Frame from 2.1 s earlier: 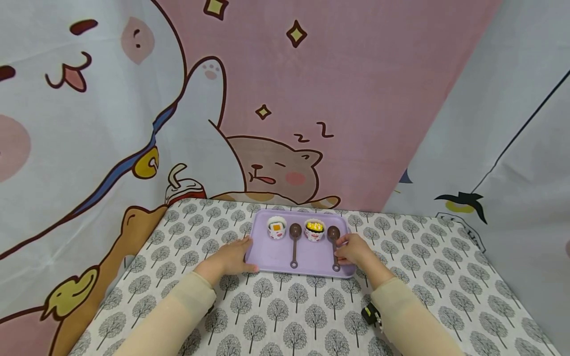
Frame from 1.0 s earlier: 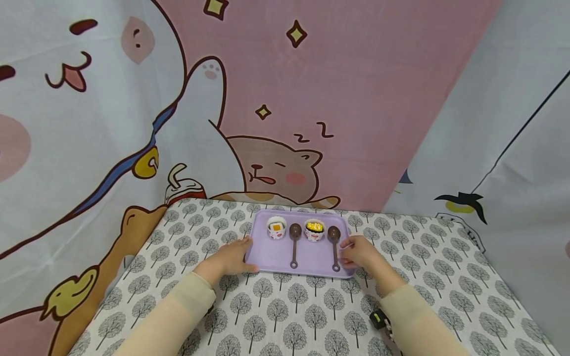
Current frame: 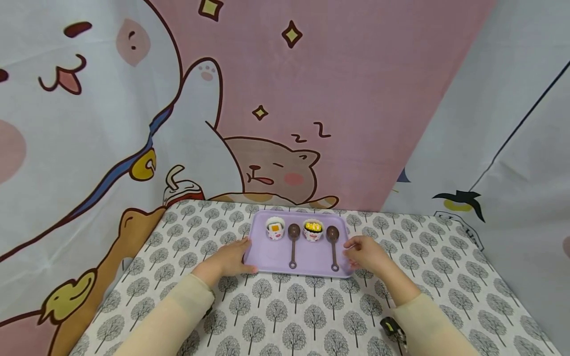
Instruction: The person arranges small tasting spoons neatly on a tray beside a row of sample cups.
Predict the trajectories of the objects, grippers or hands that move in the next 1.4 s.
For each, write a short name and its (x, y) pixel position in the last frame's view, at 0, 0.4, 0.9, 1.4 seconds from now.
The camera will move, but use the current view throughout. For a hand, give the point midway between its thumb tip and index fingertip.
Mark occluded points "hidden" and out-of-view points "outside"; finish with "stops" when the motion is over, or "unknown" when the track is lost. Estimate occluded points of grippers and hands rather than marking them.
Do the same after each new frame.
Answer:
left hand: (259, 256) (259, 255) (262, 249) (259, 243)
right hand: (351, 253) (352, 252) (357, 247) (365, 243)

